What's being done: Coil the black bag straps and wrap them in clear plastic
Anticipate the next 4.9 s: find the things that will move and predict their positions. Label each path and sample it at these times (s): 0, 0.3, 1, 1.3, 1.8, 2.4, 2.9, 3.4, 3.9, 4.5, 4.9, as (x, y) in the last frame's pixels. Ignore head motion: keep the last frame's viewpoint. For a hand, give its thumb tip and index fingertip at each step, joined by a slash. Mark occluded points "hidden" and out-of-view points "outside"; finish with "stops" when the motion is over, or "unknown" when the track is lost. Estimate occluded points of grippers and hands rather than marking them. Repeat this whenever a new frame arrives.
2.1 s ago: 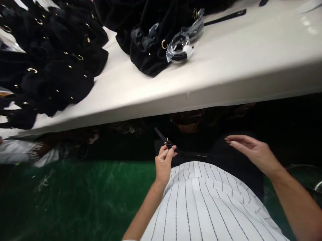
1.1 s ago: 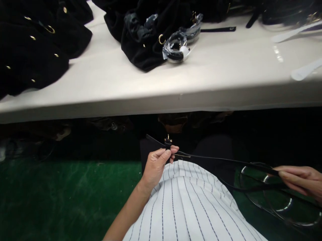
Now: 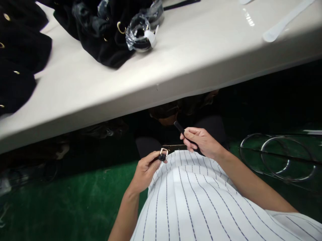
black strap with gold buckle: (164, 155) (161, 156) (168, 153) (166, 155) (171, 157) (173, 142) (169, 141) (165, 146) (169, 149) (171, 150) (172, 155)
left hand: (162, 160)/(166, 154) (157, 160)/(163, 156) (164, 156)/(168, 158) (162, 160)/(161, 169) (170, 159)/(172, 161) (173, 146)/(175, 145) (169, 148)/(170, 144) (158, 152)/(164, 150) (159, 153)/(165, 152) (166, 158)/(165, 152) (168, 162)/(172, 154)
right hand: (183, 133)/(180, 139) (178, 150)/(177, 156) (173, 146)/(170, 148) (173, 151)/(168, 147) (171, 158)/(166, 155) (169, 167)/(163, 166) (171, 157)/(164, 161) (182, 139)/(176, 140) (196, 137)/(185, 132) (187, 150)/(187, 154) (179, 155)/(179, 158)

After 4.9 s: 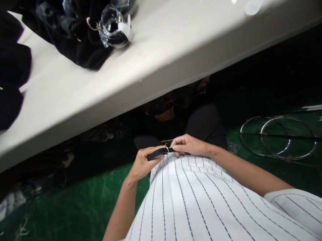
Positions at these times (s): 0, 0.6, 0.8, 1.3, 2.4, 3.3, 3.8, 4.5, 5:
black strap with gold buckle: (165, 150) (164, 152) (164, 153) (166, 156) (169, 142) (171, 140) (169, 143) (167, 141) (165, 141)
left hand: (163, 157)/(166, 148) (166, 157)/(168, 152) (167, 158)/(168, 153) (161, 168)/(167, 154) (170, 142)/(167, 146) (170, 141)/(168, 145) (169, 138)/(168, 143) (167, 137)/(169, 139) (168, 141)/(166, 138)
right hand: (172, 148)/(173, 152) (170, 148)/(163, 144) (168, 148)/(162, 149) (171, 151)/(166, 154) (171, 141)/(169, 142) (172, 141)/(172, 141) (175, 144)/(168, 140) (174, 140)/(168, 136) (177, 145)/(169, 143)

